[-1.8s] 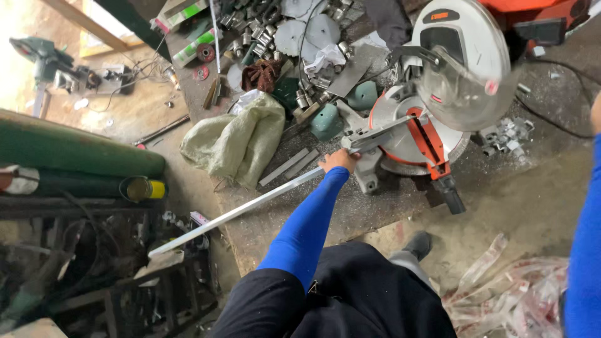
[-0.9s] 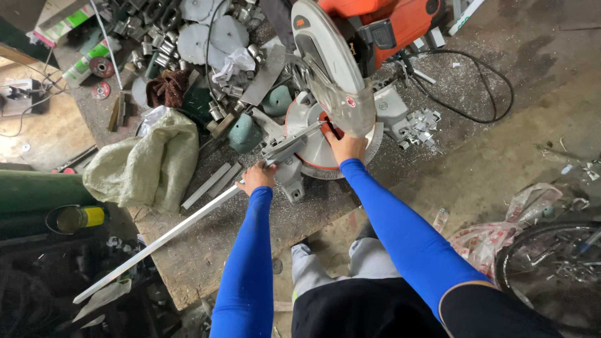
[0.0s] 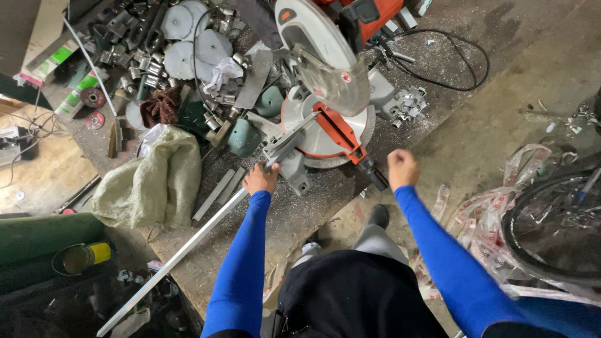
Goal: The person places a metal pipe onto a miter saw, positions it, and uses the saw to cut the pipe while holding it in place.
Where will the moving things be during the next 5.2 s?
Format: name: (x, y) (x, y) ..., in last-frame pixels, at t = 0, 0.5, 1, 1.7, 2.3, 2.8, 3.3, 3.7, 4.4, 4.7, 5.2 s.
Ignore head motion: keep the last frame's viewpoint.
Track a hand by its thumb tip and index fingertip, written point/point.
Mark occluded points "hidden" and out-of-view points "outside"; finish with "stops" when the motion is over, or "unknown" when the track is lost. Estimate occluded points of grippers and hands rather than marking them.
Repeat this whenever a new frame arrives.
long silver square metal pipe: (212, 223) (203, 236) (211, 215) (214, 207) (210, 206) (210, 206) (209, 207) (209, 206) (207, 201) (209, 193) (210, 192)
left hand: (277, 166)/(263, 165) (259, 188)/(252, 192) (271, 167)/(263, 173) (272, 161)/(263, 165) (268, 156)/(256, 162) (270, 156)/(253, 162) (271, 156)/(252, 166) (269, 155)/(251, 164) (263, 159)/(247, 161) (278, 143)/(237, 155) (285, 138)/(240, 165)
right hand: (393, 152)/(396, 151) (303, 177)/(308, 165) (301, 148)/(310, 130) (301, 146)/(309, 126) (297, 146)/(304, 126) (296, 147)/(304, 126) (295, 148)/(303, 125) (294, 148)/(302, 126) (293, 147)/(302, 123) (295, 152)/(302, 126) (296, 164)/(300, 139)

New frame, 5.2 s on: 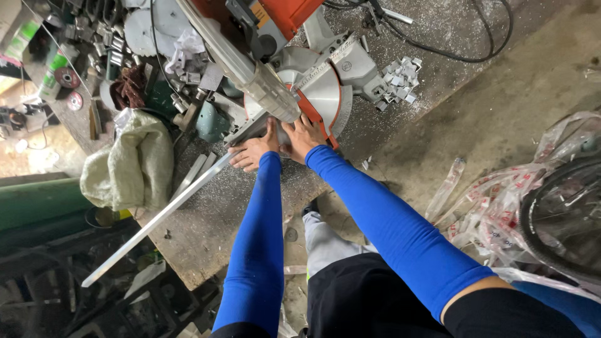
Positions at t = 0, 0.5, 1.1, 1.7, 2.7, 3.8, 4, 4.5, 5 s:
long silver square metal pipe: (199, 183) (198, 184) (202, 182) (202, 183) (203, 187) (185, 214) (184, 219) (178, 224) (186, 219)
orange and silver miter saw: (246, 54) (246, 54) (246, 54) (246, 54) (246, 54) (246, 54) (246, 54) (242, 91) (278, 85)
left hand: (271, 118)/(227, 151) (269, 120)/(226, 156) (271, 123)/(227, 154) (271, 124)/(227, 157) (271, 127)/(229, 158) (272, 122)/(233, 162) stops
right hand: (282, 148)/(284, 120) (284, 150)/(283, 118) (299, 116)/(303, 95) (298, 115)/(301, 96) (300, 121)/(304, 102) (236, 35)/outside (271, 15)/outside (264, 90)/(252, 51) (316, 82)/(331, 68)

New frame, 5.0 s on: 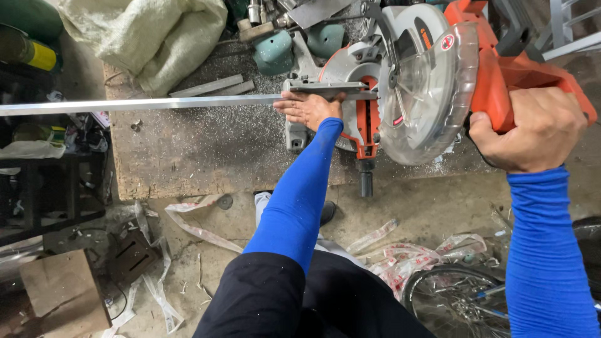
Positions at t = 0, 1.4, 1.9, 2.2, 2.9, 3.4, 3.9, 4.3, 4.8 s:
long silver square metal pipe: (178, 103) (196, 102) (195, 102) (194, 103) (194, 102) (194, 101) (193, 101) (193, 101) (199, 101)
orange and silver miter saw: (446, 84) (431, 97) (428, 97) (429, 98) (424, 98) (425, 100) (424, 103) (421, 106) (423, 114)
right hand: (485, 115)/(510, 117) (439, 149)/(468, 147) (437, 151)/(465, 149) (437, 152)/(464, 149) (433, 155)/(463, 148) (431, 156)/(460, 150) (429, 161)/(456, 150) (424, 164)/(451, 151) (430, 167)/(455, 153)

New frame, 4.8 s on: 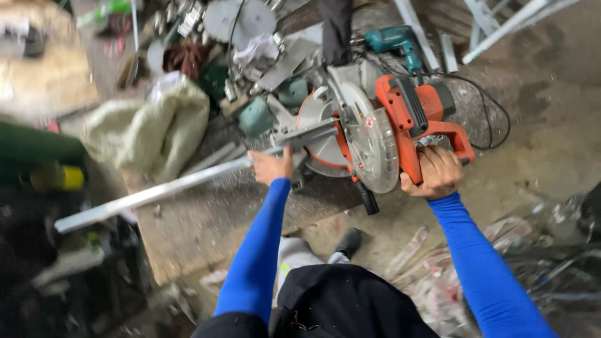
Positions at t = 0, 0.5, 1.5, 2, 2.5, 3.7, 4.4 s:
long silver square metal pipe: (202, 176) (155, 181) (155, 181) (199, 181) (205, 181) (204, 178) (202, 174)
orange and silver miter saw: (380, 127) (376, 140) (371, 140) (378, 132) (382, 132) hidden (357, 90)
left hand: (292, 147)/(246, 154) outside (156, 206)/(212, 319) (289, 156)/(259, 141) (289, 151)/(272, 149) (288, 147)/(269, 147) (283, 150)/(263, 143)
right hand: (401, 168)/(419, 149) (391, 182)/(413, 160) (380, 176)/(400, 154) (392, 173)/(412, 152) (399, 172)/(421, 153) unknown

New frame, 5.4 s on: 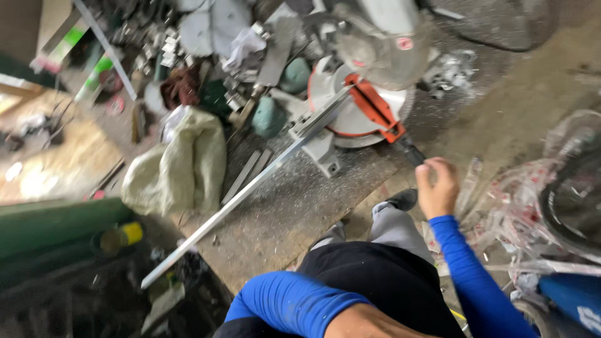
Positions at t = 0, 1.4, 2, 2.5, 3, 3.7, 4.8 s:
long silver square metal pipe: (252, 185) (252, 185) (242, 182) (242, 178) (246, 174) (252, 169) (259, 172)
left hand: outside/(445, 331) (211, 213)/(184, 189) (289, 144)/(282, 150) (305, 128)/(297, 132) (301, 125)/(294, 129) (306, 120)/(295, 128) (312, 119)/(293, 130)
right hand: (426, 164)/(432, 159) (393, 219)/(376, 205) (330, 118)/(339, 107) (341, 103)/(354, 87) (332, 104)/(349, 81) (333, 102)/(347, 80) (333, 108)/(346, 86)

